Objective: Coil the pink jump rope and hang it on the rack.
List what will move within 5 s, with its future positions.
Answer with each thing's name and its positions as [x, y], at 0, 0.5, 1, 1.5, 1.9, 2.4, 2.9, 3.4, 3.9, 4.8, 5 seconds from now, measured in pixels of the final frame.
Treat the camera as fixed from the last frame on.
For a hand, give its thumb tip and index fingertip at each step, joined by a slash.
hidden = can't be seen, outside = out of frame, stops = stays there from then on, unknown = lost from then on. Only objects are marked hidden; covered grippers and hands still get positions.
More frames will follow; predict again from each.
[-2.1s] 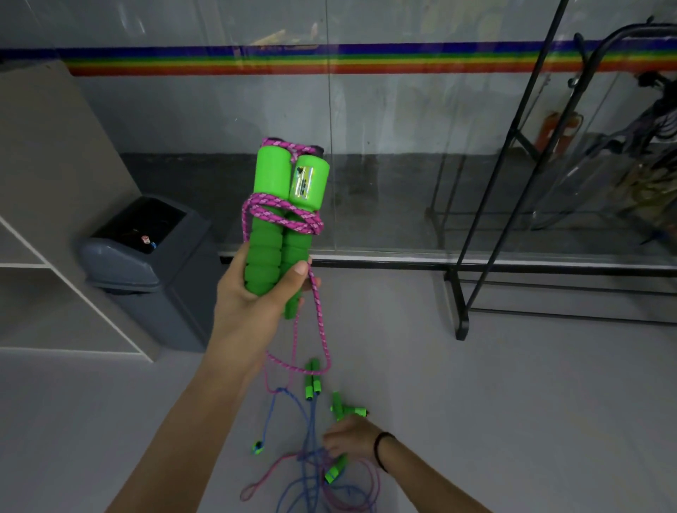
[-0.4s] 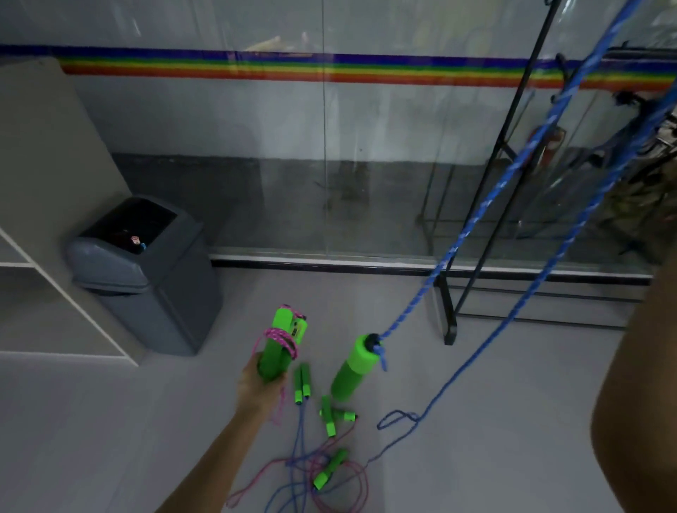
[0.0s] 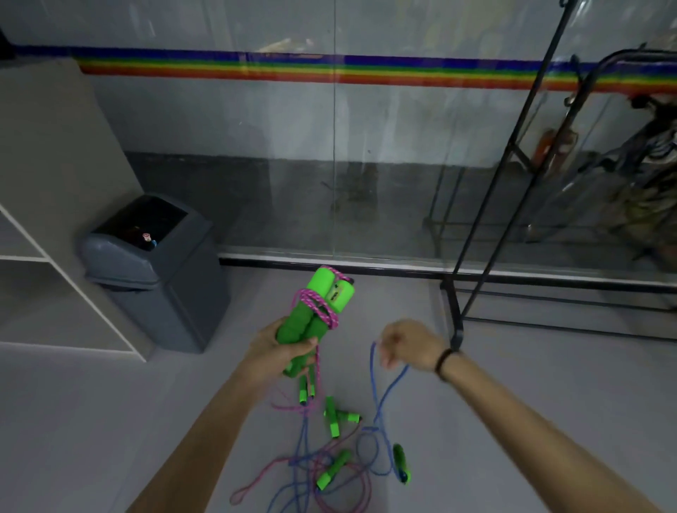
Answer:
pink jump rope with green handles: [316, 310] [353, 302] [367, 312] [327, 279] [373, 396] [335, 280] [390, 394] [356, 296] [373, 362] [347, 315] [393, 366]
left hand: [317, 345]/[313, 329] [343, 345]/[352, 323] [345, 354]/[356, 342] [329, 324]/[332, 313] [337, 411]/[348, 401] [337, 318]/[315, 292] [362, 411]/[367, 393] [354, 330]/[341, 316] [349, 381]/[364, 360] [343, 346]/[330, 330] [372, 392]/[375, 366]
right hand: [387, 355]/[384, 370] [339, 347]/[333, 334] [410, 313]/[386, 316] [375, 338]/[374, 361] [369, 349]/[373, 347] [367, 324]/[367, 343] [370, 362]/[377, 350] [380, 315]/[379, 342] [390, 343]/[395, 335] [380, 336]/[380, 334] [386, 328]/[389, 327]

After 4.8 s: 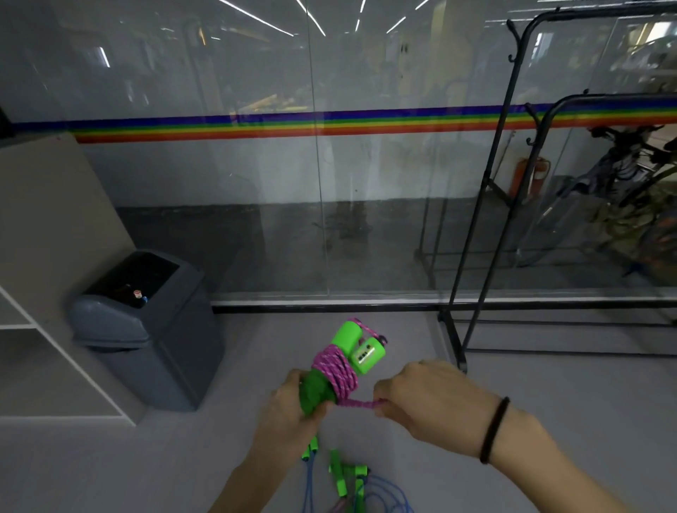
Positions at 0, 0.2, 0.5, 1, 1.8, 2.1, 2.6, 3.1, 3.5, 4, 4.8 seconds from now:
pink jump rope with green handles: [335, 371] [385, 425] [386, 408] [325, 357] [333, 341] [330, 336] [332, 345] [330, 352] [334, 367] [328, 353] [328, 360]
left hand: [335, 403]/[321, 386] [367, 454]/[369, 423] [385, 470]/[394, 435] [356, 385]/[343, 371] [365, 360]/[366, 335] [365, 357]/[356, 330] [355, 374]/[347, 336] [348, 381]/[337, 349] [355, 396]/[342, 368] [343, 368]/[341, 362] [338, 369]/[343, 367]
right hand: [368, 395]/[370, 390] [373, 386]/[376, 384] [376, 364]/[371, 367] [359, 341]/[366, 344] [340, 345]/[339, 326] [344, 345]/[341, 333] [348, 356]/[362, 344] [339, 373]/[346, 354] [343, 384]/[354, 367] [343, 352]/[356, 349] [344, 366]/[352, 359]

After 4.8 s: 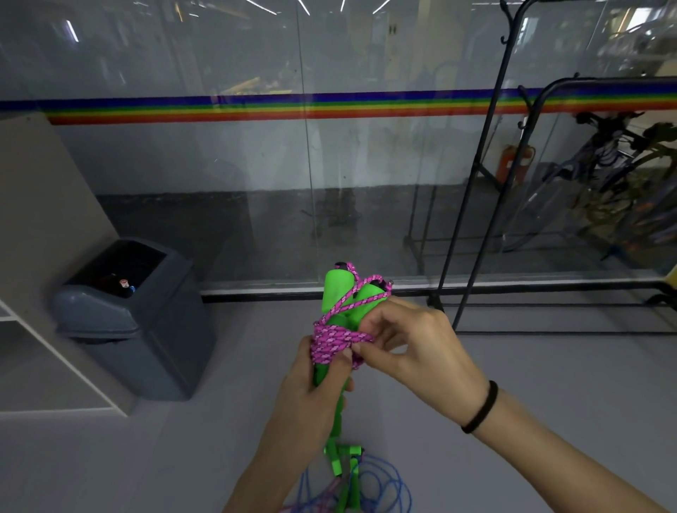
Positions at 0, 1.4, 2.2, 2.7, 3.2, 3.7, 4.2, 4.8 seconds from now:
pink jump rope with green handles: [336, 340] [297, 352] [373, 352] [475, 224] [491, 162] [494, 134] [504, 143] [512, 154]
left hand: [346, 348]/[351, 346] [321, 413]/[336, 391] [383, 328]/[382, 301] [460, 211]/[466, 208] [488, 150]/[492, 150] [507, 121]/[510, 119] [508, 145]/[512, 141] [444, 214]/[452, 210]
right hand: [352, 344]/[360, 338] [405, 319]/[447, 317] [379, 288]/[393, 293] [471, 199]/[482, 197] [495, 149]/[498, 145] [524, 119]/[522, 116] [521, 131]/[522, 125] [465, 209]/[460, 211]

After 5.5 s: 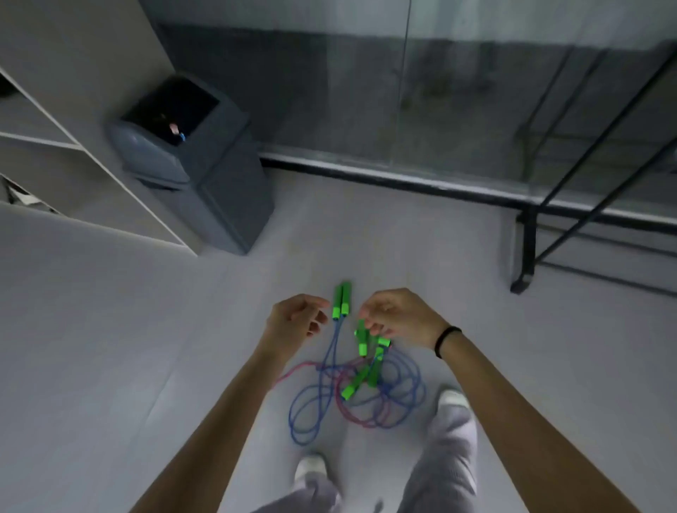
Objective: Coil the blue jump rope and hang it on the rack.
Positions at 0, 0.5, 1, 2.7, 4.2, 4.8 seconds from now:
blue jump rope with green handles: [340, 315] [340, 315] [336, 321] [335, 341] [361, 23] [316, 60]
left hand: [311, 307]/[327, 306] [299, 345]/[309, 345] [308, 352]/[315, 350] [343, 332]/[346, 334] unknown
right hand: [369, 316]/[362, 320] [354, 340]/[346, 345] [328, 352]/[335, 349] [332, 382]/[332, 379] outside/[315, 17] outside/[259, 20]

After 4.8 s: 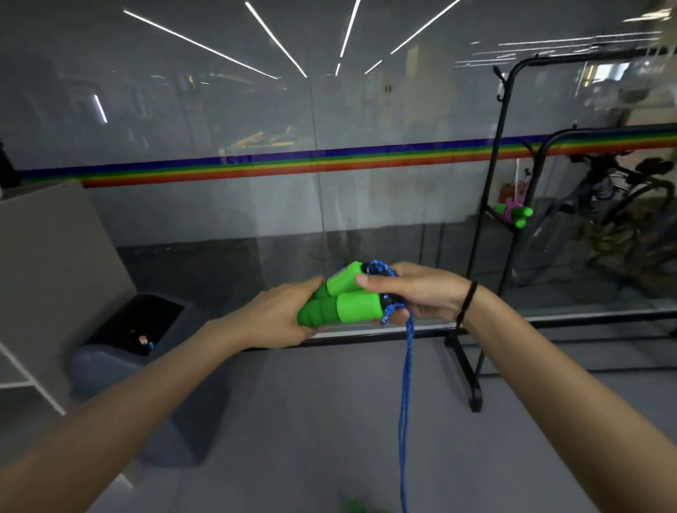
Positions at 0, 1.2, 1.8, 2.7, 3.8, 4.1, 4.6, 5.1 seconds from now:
blue jump rope with green handles: [349, 300] [372, 343] [364, 282] [376, 289] [394, 364] [391, 314] [370, 338] [387, 331]
left hand: [322, 327]/[325, 300] [326, 339]/[363, 321] [356, 308]/[341, 307] [381, 320]/[361, 303] [380, 373]/[371, 347] [395, 349]/[379, 321] [360, 359]/[346, 331] [383, 367]/[386, 334]
right hand: [354, 278]/[354, 303] [390, 318]/[415, 324] [375, 315]/[383, 313] [385, 333]/[389, 334] [392, 352]/[392, 348] [395, 317]/[395, 322] [393, 355]/[388, 353] [395, 349]/[395, 317]

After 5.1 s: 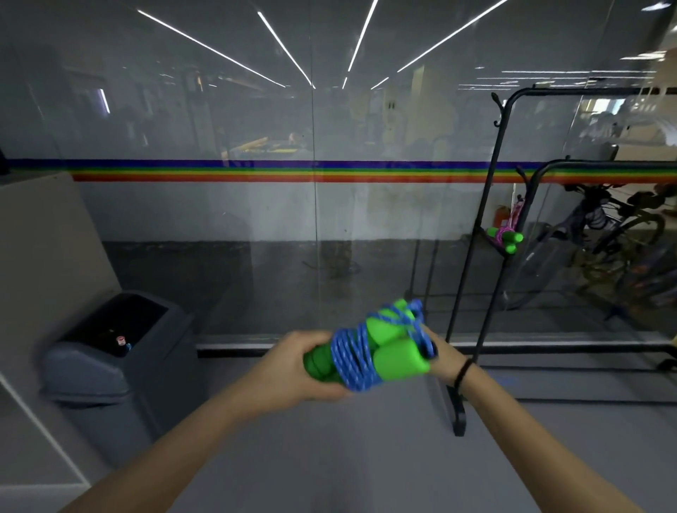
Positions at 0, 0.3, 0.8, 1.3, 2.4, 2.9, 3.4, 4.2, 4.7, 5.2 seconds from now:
blue jump rope with green handles: [359, 356] [319, 315] [371, 430] [323, 320] [347, 340] [313, 338] [328, 320] [332, 332] [327, 348] [324, 363]
left hand: [351, 395]/[357, 360] [320, 344]/[300, 338] [338, 445]/[341, 415] [325, 352]/[303, 344] [364, 368]/[356, 363] [329, 377]/[326, 355] [353, 343]/[343, 311] [347, 359]/[343, 326] [335, 375]/[332, 340] [337, 389]/[334, 357]
right hand: [365, 376]/[370, 341] [368, 358]/[379, 383] [359, 373]/[365, 372] [356, 361]/[362, 367] [367, 340]/[374, 345] [380, 338]/[393, 348] [352, 322]/[344, 309] [348, 324]/[349, 309] [339, 354]/[344, 346] [335, 373]/[344, 358]

